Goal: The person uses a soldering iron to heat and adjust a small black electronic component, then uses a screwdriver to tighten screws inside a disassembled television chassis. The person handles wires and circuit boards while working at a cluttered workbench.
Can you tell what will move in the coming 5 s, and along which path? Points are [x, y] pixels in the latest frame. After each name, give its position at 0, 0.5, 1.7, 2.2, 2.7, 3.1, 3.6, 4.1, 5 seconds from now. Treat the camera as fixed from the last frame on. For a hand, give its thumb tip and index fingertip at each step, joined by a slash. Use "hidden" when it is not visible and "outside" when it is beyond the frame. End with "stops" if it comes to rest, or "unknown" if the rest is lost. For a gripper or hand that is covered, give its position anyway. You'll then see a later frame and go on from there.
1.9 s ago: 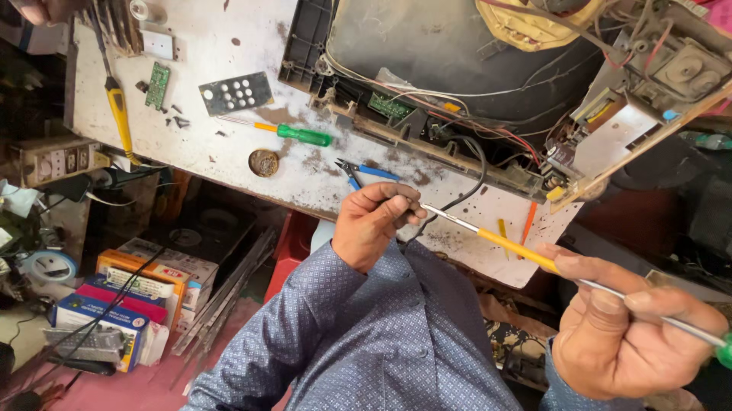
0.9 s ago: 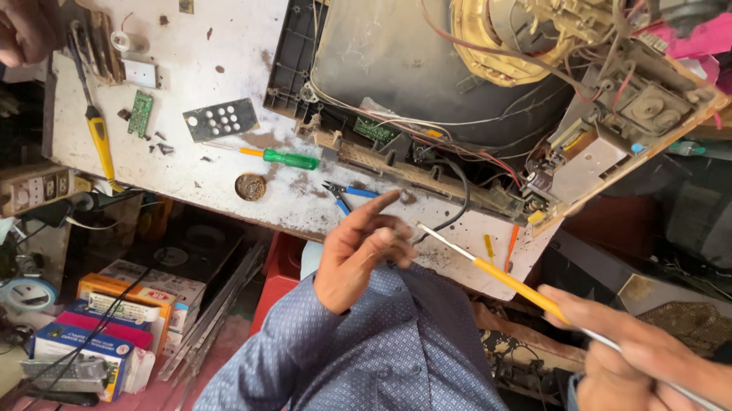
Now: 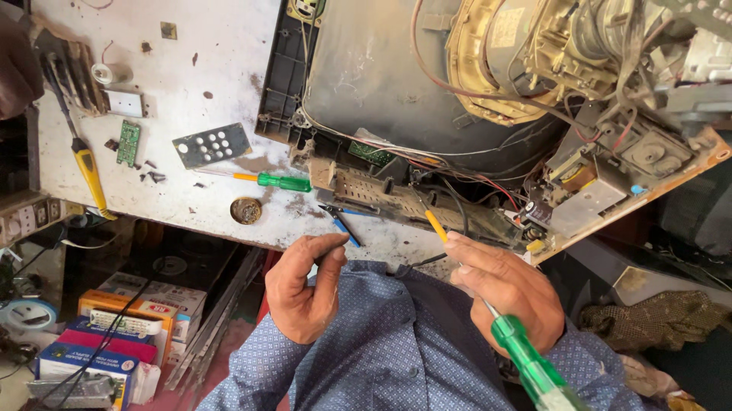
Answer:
long screwdriver with green handle and yellow sleeve: [489, 306] [464, 290] [448, 279] [508, 312] [551, 370] [596, 403] [612, 401] [500, 384] [375, 298]
left hand: [340, 249]/[341, 234] [350, 253]/[354, 239] [378, 273]/[378, 255] [374, 252]/[374, 225] [405, 282]/[434, 271] [424, 318]/[435, 315] [424, 310]/[446, 272] [332, 289]/[336, 288] [325, 173]/[328, 169]
right hand: [476, 278]/[471, 270] [447, 272]/[444, 252] [433, 263]/[433, 242] [510, 343]/[507, 316] [596, 405]/[563, 364] outside/[581, 397] [674, 400]/[611, 378] [512, 400]/[510, 382] [380, 308]/[378, 296]

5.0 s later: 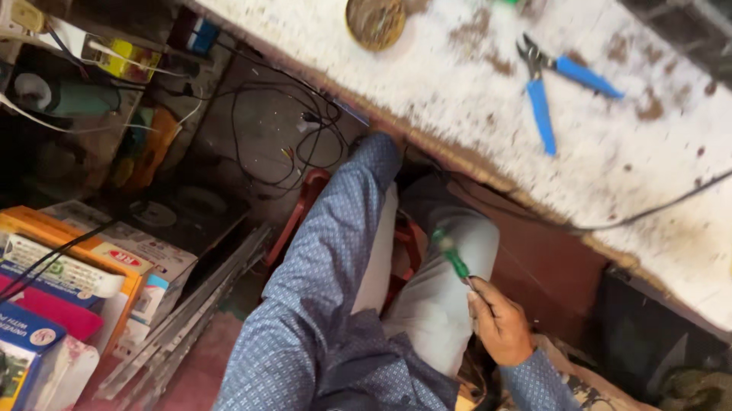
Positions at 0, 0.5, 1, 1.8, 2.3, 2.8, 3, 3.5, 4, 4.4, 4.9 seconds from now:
long screwdriver with green handle and yellow sleeve: [467, 280] [438, 210] [419, 184] [389, 60] [389, 60] hidden hidden hidden hidden hidden hidden
dark green-handled screwdriver with bare steel shaft: hidden hidden hidden hidden [442, 207] outside outside outside outside outside outside
wooden tool drawer: hidden [395, 100] [392, 106] [378, 99] [400, 90] hidden hidden hidden hidden hidden hidden
left hand: [413, 84]/[410, 90] [387, 124]/[389, 141] [386, 139]/[376, 154] [370, 138]/[364, 154] [377, 116]/[382, 133] [384, 41]/[394, 50] [421, 97]/[420, 101] outside outside outside outside
right hand: [473, 298]/[467, 280] [437, 223]/[441, 190] [417, 198]/[423, 162] [397, 114]/[393, 89] [429, 240]/[458, 229] unknown

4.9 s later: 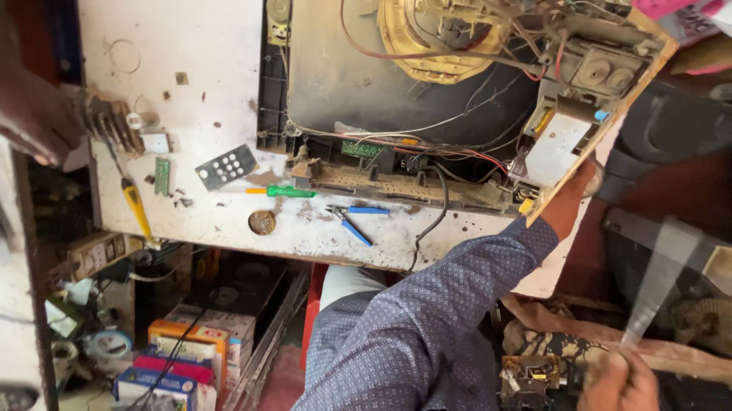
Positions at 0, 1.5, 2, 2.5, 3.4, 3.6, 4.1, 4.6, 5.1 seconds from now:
dark green-handled screwdriver with bare steel shaft: [638, 320] [458, 260] stops
black power cord with switch: [444, 205] [404, 239] [443, 237] [438, 238] [431, 235] [425, 241] [439, 229] [433, 230] [429, 227]
left hand: [575, 189]/[592, 159] [283, 235]/[278, 224] [270, 191]/[286, 159] [337, 179]/[336, 179] [383, 187]/[375, 190] [383, 187]/[380, 180] [383, 190]/[377, 192] [382, 184]/[371, 185] [379, 193]/[367, 194]
right hand: [605, 351]/[607, 346] [400, 194]/[419, 184] [399, 180]/[409, 183] [406, 185]/[405, 181] [404, 185]/[401, 183] [403, 191]/[407, 186] [419, 188]/[406, 179] [414, 186]/[398, 182] [416, 186]/[398, 181]

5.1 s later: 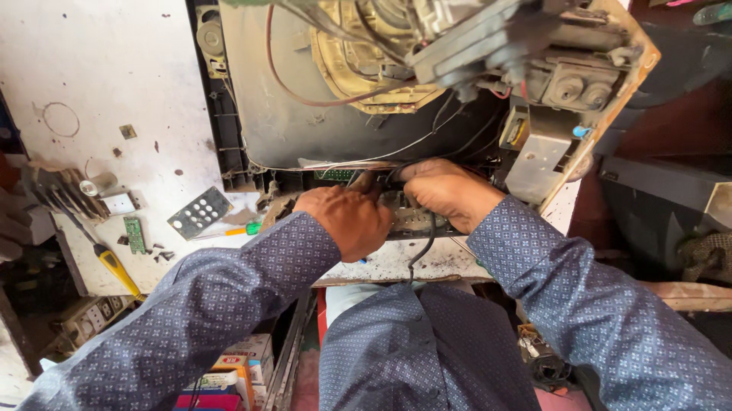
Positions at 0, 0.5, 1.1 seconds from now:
black power cord with switch: [432, 234] [429, 232] [443, 256]
left hand: [378, 220]/[364, 218] [374, 225]/[362, 222] [374, 238]/[360, 226]
right hand: [412, 196]/[392, 192] [415, 201]/[395, 191] [505, 283]/[490, 243]

